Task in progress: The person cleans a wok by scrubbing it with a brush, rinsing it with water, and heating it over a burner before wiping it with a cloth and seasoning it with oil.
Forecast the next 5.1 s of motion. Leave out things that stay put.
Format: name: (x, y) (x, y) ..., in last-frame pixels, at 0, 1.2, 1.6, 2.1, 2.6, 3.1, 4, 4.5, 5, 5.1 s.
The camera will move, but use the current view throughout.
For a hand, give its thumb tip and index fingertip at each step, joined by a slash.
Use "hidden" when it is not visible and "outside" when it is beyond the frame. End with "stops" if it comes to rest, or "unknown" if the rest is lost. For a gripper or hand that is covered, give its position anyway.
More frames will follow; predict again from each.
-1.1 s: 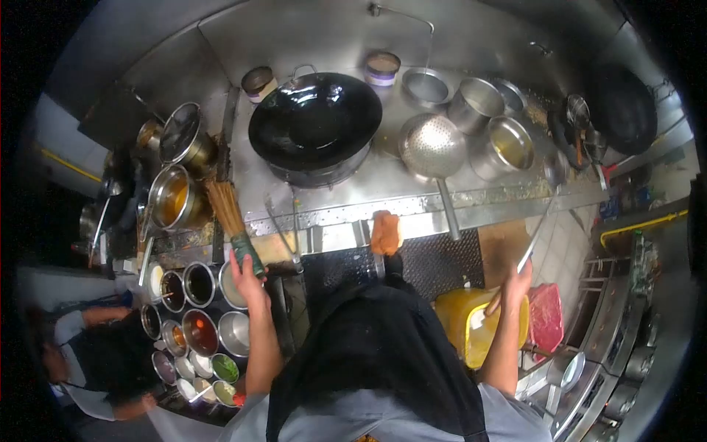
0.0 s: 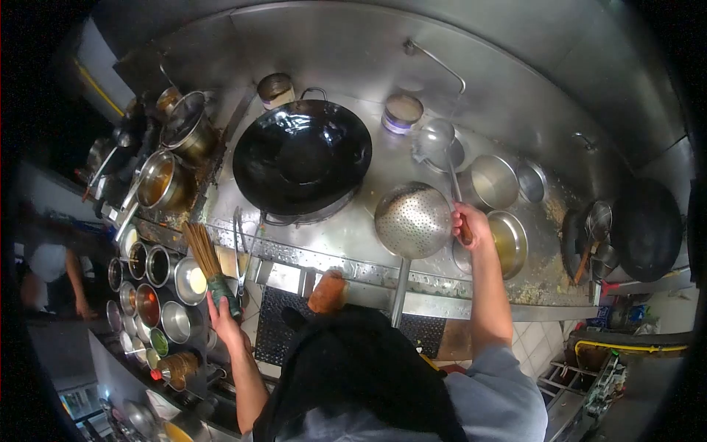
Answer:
bamboo wok brush: (212, 271) (198, 209) (194, 175) (236, 103) (232, 113) (235, 123) (213, 142) (192, 211) (203, 235) (201, 236)
long-handled steel ladle: (453, 179) (408, 103) (373, 98) (377, 109) (387, 117) (411, 136) (492, 269) (471, 259) stops
left hand: (221, 295)/(210, 287) (206, 238)/(197, 230) (194, 199)/(188, 190) (234, 111)/(231, 106) (225, 115)/(227, 114) (229, 134)/(228, 132) (207, 150)/(209, 145) (192, 221)/(188, 221) (210, 250)/(207, 243) (207, 248)/(205, 239)
right hand: (457, 202)/(455, 202) (424, 108)/(425, 111) (378, 117)/(383, 117) (372, 133)/(380, 132) (376, 145)/(396, 147) (392, 173)/(414, 166) (468, 283)/(481, 278) (452, 263)/(473, 253) (311, 310)/(308, 302) (291, 311)/(286, 304)

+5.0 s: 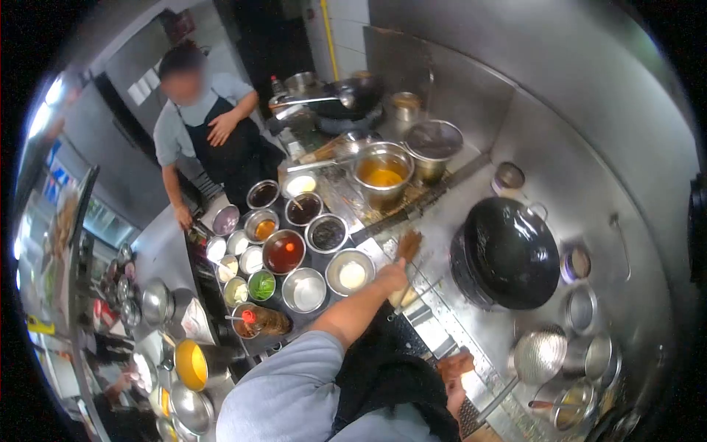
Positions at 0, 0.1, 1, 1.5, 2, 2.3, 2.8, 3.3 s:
bamboo wok brush: (405, 253) (404, 253) (400, 243) (399, 242) (402, 245) (407, 248) (412, 259) (428, 273)
long-handled steel ladle: (557, 406) (557, 406) (557, 406) (557, 406) (557, 406) (557, 406) (557, 406) (583, 366)
metal tongs: (418, 292) (418, 292) (425, 278) (422, 285) (421, 285) (417, 291) stops
left hand: (403, 270)/(399, 260) (403, 267)/(401, 256) (396, 258)/(399, 247) (394, 257)/(397, 249) (399, 256)/(397, 250) (403, 260)/(400, 254) (405, 291)/(406, 271) (387, 334)/(394, 327)
right hand: (451, 375)/(453, 368) (438, 366)/(438, 359) (386, 299)/(412, 286) (394, 306)/(420, 290) (398, 305)/(420, 294) (405, 321)/(425, 307) (545, 404)/(538, 408) (556, 384)/(557, 381)

